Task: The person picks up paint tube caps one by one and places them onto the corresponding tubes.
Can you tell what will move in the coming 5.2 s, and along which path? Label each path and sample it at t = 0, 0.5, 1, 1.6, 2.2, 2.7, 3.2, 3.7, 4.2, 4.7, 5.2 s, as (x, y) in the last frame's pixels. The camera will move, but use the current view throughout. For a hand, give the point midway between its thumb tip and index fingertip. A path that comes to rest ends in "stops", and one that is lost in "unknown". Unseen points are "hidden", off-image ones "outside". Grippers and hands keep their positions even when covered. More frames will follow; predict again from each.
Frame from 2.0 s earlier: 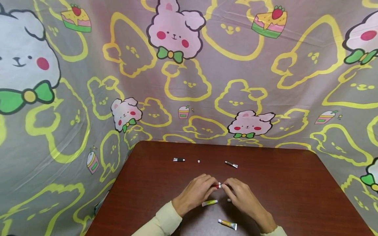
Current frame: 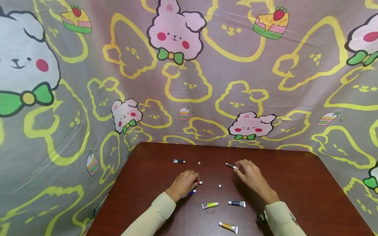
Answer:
dark brown paint tube: (232, 167) (232, 167) (232, 167) (229, 165) (229, 164) (229, 166) (228, 170) (227, 173) (226, 177) (226, 181) (224, 186)
small white tube cap: (199, 163) (199, 163) (199, 163) (199, 163) hidden hidden (200, 166) (204, 171) (206, 176) (209, 180) (211, 185)
left hand: (198, 184) (199, 181) (198, 171) (199, 163) (199, 163) (198, 163) (200, 166) (203, 172) (207, 177) (210, 181) (213, 186)
right hand: (236, 168) (235, 165) (233, 164) (231, 164) (229, 167) (230, 168) (229, 171) (227, 175) (226, 179) (224, 183) (222, 188)

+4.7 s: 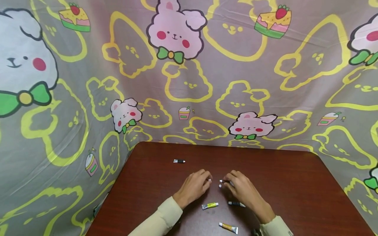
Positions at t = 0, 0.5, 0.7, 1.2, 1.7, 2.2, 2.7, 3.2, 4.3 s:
dark brown paint tube: (226, 182) (225, 186) (224, 188) stops
small white tube cap: (210, 180) (212, 186) (213, 186) (216, 188) (216, 189) (217, 190) (217, 189) hidden hidden
left hand: (211, 181) (213, 187) (214, 188) (217, 190) stops
right hand: (224, 183) (222, 188) (221, 189) stops

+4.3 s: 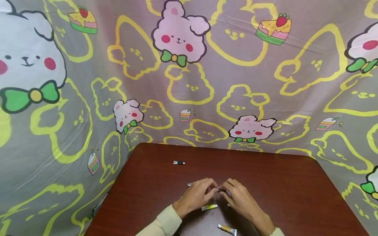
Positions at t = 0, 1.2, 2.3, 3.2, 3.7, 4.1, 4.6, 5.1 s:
dark brown paint tube: (223, 191) (223, 188) (235, 189) (236, 189) (236, 189) hidden hidden hidden
small white tube cap: hidden (219, 187) (232, 188) (234, 189) hidden hidden hidden hidden
left hand: (217, 190) (217, 188) (200, 178) (190, 172) (186, 168) (182, 165) stops
right hand: (220, 192) (223, 189) (236, 189) (238, 191) (229, 189) (224, 188) (220, 191) (220, 190)

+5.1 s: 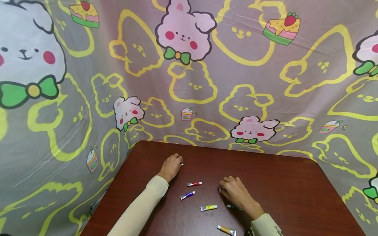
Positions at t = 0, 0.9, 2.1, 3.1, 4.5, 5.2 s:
dark green paint tube: (180, 164) (190, 169) (205, 180) (213, 185) stops
left hand: (180, 165) (190, 171) (205, 182) (214, 187) stops

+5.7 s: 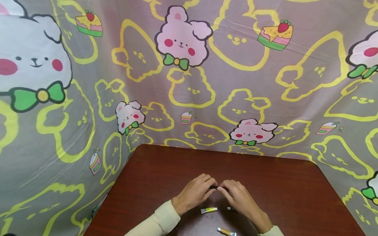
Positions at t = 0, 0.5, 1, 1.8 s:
right hand: (219, 190) (218, 190) (220, 189) (232, 188)

